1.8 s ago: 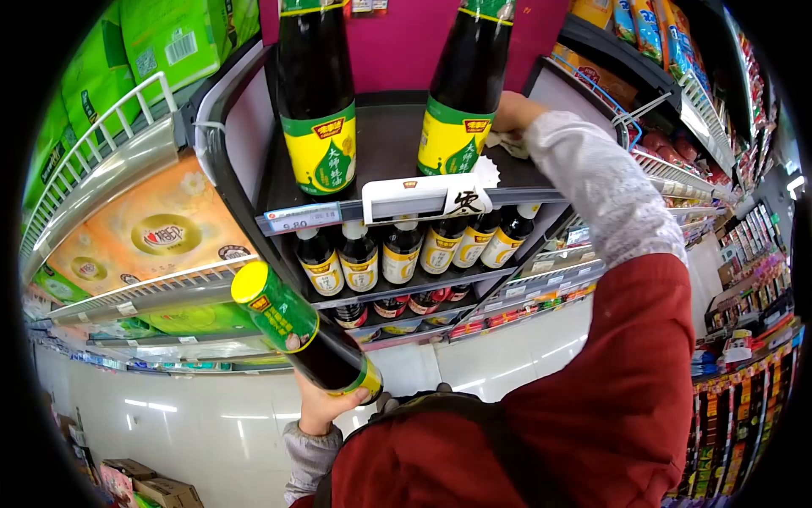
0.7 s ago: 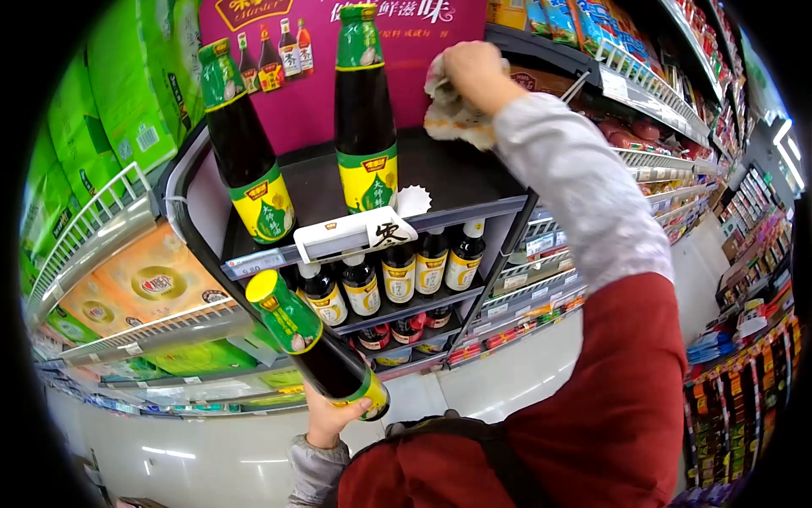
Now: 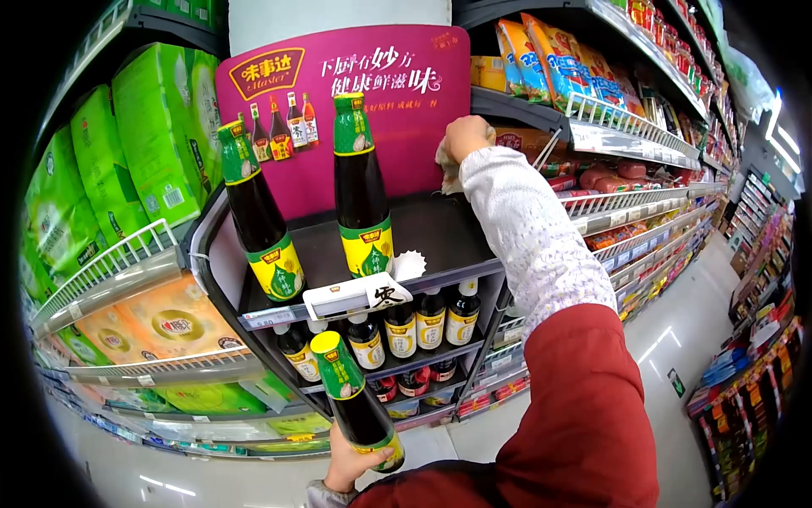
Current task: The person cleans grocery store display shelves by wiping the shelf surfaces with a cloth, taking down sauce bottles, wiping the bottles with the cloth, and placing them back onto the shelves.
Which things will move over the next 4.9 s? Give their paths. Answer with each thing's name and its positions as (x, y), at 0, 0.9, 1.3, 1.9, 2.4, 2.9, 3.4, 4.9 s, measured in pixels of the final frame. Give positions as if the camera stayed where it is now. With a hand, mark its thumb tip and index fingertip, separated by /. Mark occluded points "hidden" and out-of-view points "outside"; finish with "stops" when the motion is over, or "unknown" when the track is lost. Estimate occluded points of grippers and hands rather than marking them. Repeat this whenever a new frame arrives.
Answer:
beige patterned cleaning cloth: (449, 165) (486, 106) (489, 96) (489, 154) (577, 334) (602, 362) (593, 353) (453, 262)
dark sauce bottle with green and yellow label: (358, 406) (349, 384) (342, 369) (360, 367) (452, 219) (459, 167) (453, 166) (450, 158)
dark sauce bottle with green and yellow label: (362, 193) (362, 193) (362, 193) (362, 193) (362, 193) (362, 193) (362, 193) (342, 215)
left hand: (393, 450)/(372, 410) (380, 434)/(364, 390) (377, 414)/(359, 381) (394, 422)/(378, 379) (488, 281)/(447, 229) (488, 189)/(448, 164) (477, 191)/(440, 171) (375, 182)/(352, 145)
right hand: (456, 146)/(459, 140) (469, 78)/(472, 71) (462, 82)/(463, 85) (473, 131)/(477, 129) (594, 296)/(587, 287) (613, 342)/(601, 332) (599, 337)/(586, 329) (428, 226)/(427, 216)

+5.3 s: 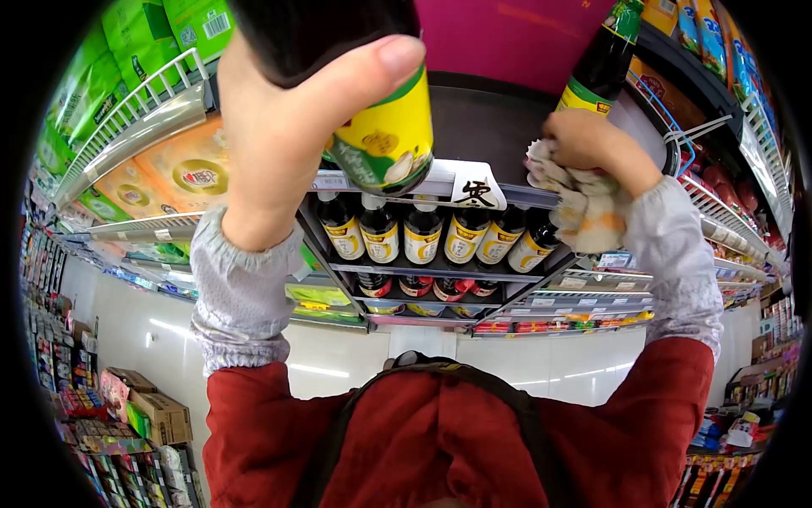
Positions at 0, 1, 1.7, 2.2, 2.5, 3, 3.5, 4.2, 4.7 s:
beige patterned cleaning cloth: (581, 197) (450, 131) (482, 154) (636, 83) (678, 183) (550, 331) (680, 281) (649, 317) (639, 332)
dark sauce bottle with green and yellow label: (343, 51) (210, 100) (271, 57) (499, 85) (591, 202) (582, 293) (530, 325) (521, 33) (523, 42)
white starburst paper tag: (539, 155) hidden hidden hidden hidden hidden hidden (566, 175) (566, 175)
left hand: (363, 48)/outside (256, 165)/(249, 80) (313, 98)/(307, 25) (564, 192)/(515, 96) (621, 297)/(603, 195) (578, 361)/(574, 288) (534, 351)/(513, 313) (564, 49)/(523, 11) (560, 63)/(508, 30)
right hand: (552, 151)/(547, 137) (428, 105)/(427, 92) (491, 156)/(466, 141) (647, 89)/(627, 31) (657, 202)/(643, 105) (589, 315)/(624, 218) (665, 305)/(700, 245) (694, 301)/(682, 277) (669, 326)/(664, 302)

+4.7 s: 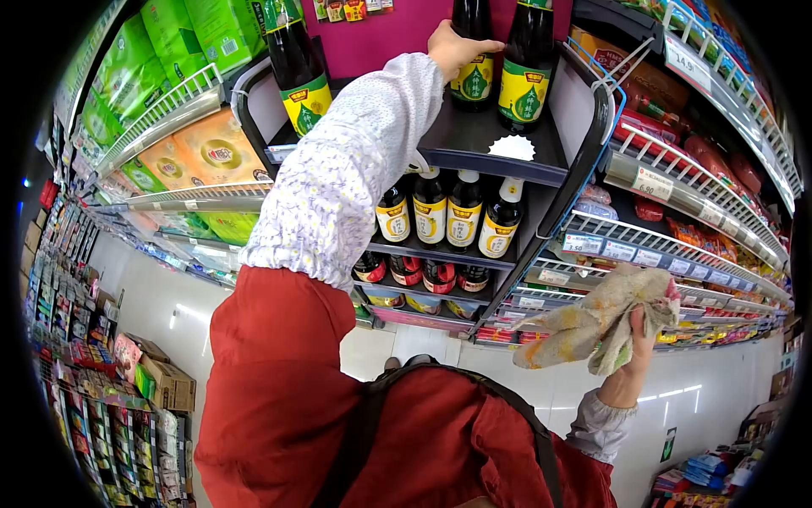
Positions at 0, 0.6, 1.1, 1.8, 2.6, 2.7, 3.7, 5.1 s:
beige patterned cleaning cloth: (603, 317) (548, 268) (470, 195) (371, 89) (571, 105) (518, 87) (404, 112) (349, 104)
dark sauce bottle with green and yellow label: (296, 63) (296, 63) (299, 49) (409, 144) (455, 219) (391, 208) (235, 227) (229, 246)
left hand: (500, 49)/(459, 30) (308, 49)/(261, 41) (326, 85)/(300, 76) (330, 246)/(424, 222) (422, 288)/(398, 216) (381, 289)/(359, 220) (259, 261)/(254, 236) (254, 277)/(251, 256)
right hand: (638, 310)/(637, 286) (569, 253)/(570, 218) (541, 175)/(513, 145) (394, 130)/(414, 71) (582, 53)/(607, 32) (510, 26)/outside (384, 103)/(419, 90) (334, 100)/(333, 91)

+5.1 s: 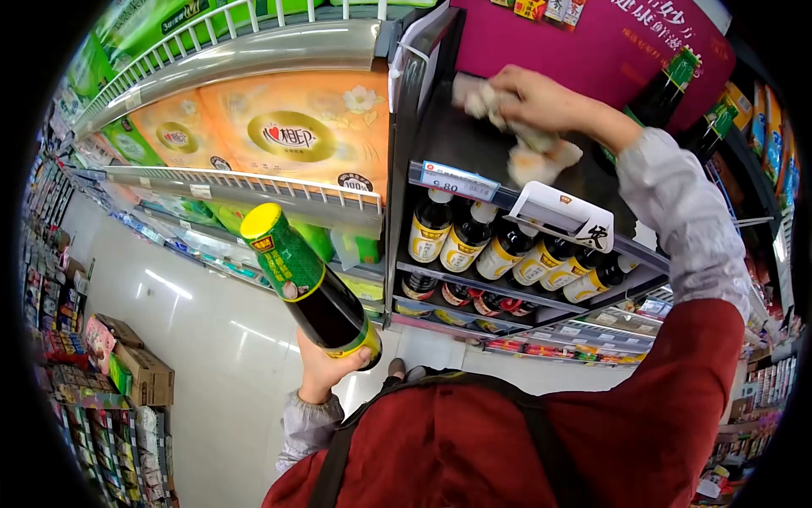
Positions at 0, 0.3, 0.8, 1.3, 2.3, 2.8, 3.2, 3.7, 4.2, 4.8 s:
beige patterned cleaning cloth: (514, 127) (470, 138) (552, 178) (643, 229) (603, 439) (717, 286) (647, 235) (559, 182) (490, 155) (688, 398)
dark sauce bottle with green and yellow label: (313, 295) (312, 310) (349, 315) (389, 315) (484, 303) (431, 302) (367, 276) (324, 252) (304, 263) (347, 223)
left hand: (369, 347)/(347, 309) (373, 359)/(347, 319) (415, 361)/(382, 320) (447, 365)/(420, 321) (531, 376)/(507, 309) (491, 374)/(476, 307) (438, 350)/(414, 270) (397, 315)/(382, 264) (379, 319)/(362, 272) (425, 303)/(418, 232)
right hand: (499, 114)/(487, 97) (457, 148)/(439, 118) (560, 188)/(535, 190) (638, 224)/(621, 227) (606, 431)/(605, 427) (745, 269)/(745, 244) (643, 225)/(625, 217) (545, 197)/(531, 174) (475, 136)/(454, 113) (724, 383)/(728, 363)

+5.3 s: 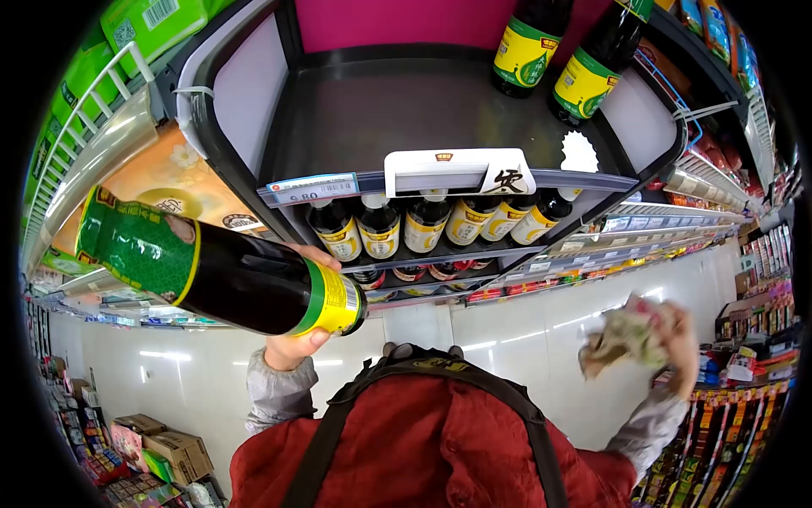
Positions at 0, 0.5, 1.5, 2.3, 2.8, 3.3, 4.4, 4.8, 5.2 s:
beige patterned cleaning cloth: (628, 337) (524, 125) (330, 142) (550, 144) (696, 104) (616, 356) (514, 332) (355, 371) (319, 391)
dark sauce bottle with green and yellow label: (533, 32) (533, 32) (533, 32) (533, 32) (533, 32) (533, 32) (533, 32) (533, 32) (536, 12)
dark sauce bottle with green and yellow label: (231, 273) (198, 328) (192, 350) (186, 313) (216, 4) (314, 38) (304, 39) stops
left hand: (325, 331)/(301, 244) (285, 364)/(252, 291) (267, 366)/(241, 324) (298, 348)/(250, 261) (331, 55)/(288, 8) (367, 80)/(342, 54) (527, 344)/(463, 247) (356, 358)/(327, 337) (313, 375)/(291, 358)
right hand: (656, 319)/(657, 309) (564, 106)/(538, 57) (338, 129)/(291, 143) (564, 142)/(533, 155) (728, 129)/(719, 101) (620, 344)/(615, 343) (532, 306)/(508, 296) outside outside

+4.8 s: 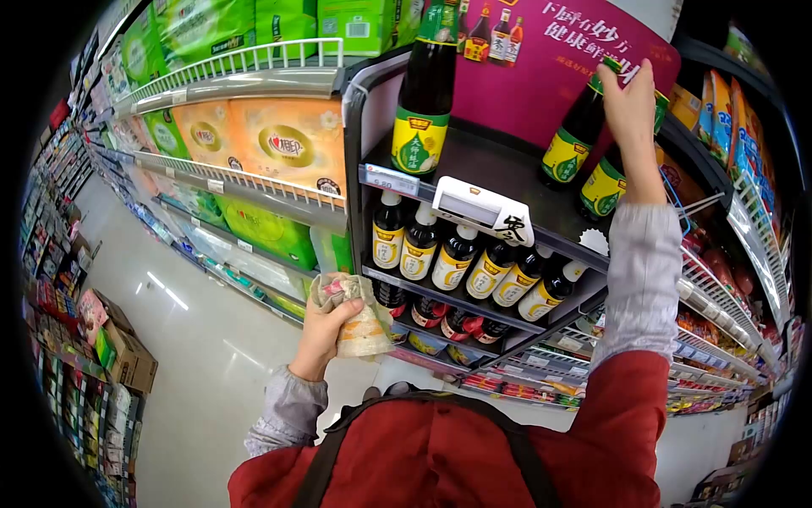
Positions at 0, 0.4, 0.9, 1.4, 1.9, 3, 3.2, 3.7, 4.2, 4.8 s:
beige patterned cleaning cloth: (351, 314) (311, 327) (320, 318) (335, 317) (352, 321) (454, 331) (507, 334) (576, 354) (546, 358) (529, 379)
dark sauce bottle with green and yellow label: (617, 165) (617, 165) (617, 165) (624, 157) (609, 161) (606, 181) (606, 181) (606, 181) hidden hidden
dark sauce bottle with green and yellow label: (581, 124) (578, 124) (525, 123) (527, 133) (527, 133) (527, 133) (527, 133) (527, 133) hidden hidden
left hand: (359, 302)/(347, 279) (316, 310)/(307, 292) (323, 299)/(317, 283) (339, 298)/(333, 280) (356, 300)/(351, 281) (466, 320)/(460, 298) (519, 319)/(512, 303) (550, 358)/(550, 341) (527, 355)/(528, 351) (523, 369)/(520, 363)
right hand: (598, 65)/(639, 58) (583, 61)/(601, 72) (535, 47)/(549, 42) (658, 75)/(682, 80) (635, 98)/(643, 111) (608, 281)/(610, 272) (516, 359)/(534, 317) (592, 360)/(598, 335) (563, 373)/(569, 341) (543, 385)/(546, 373)

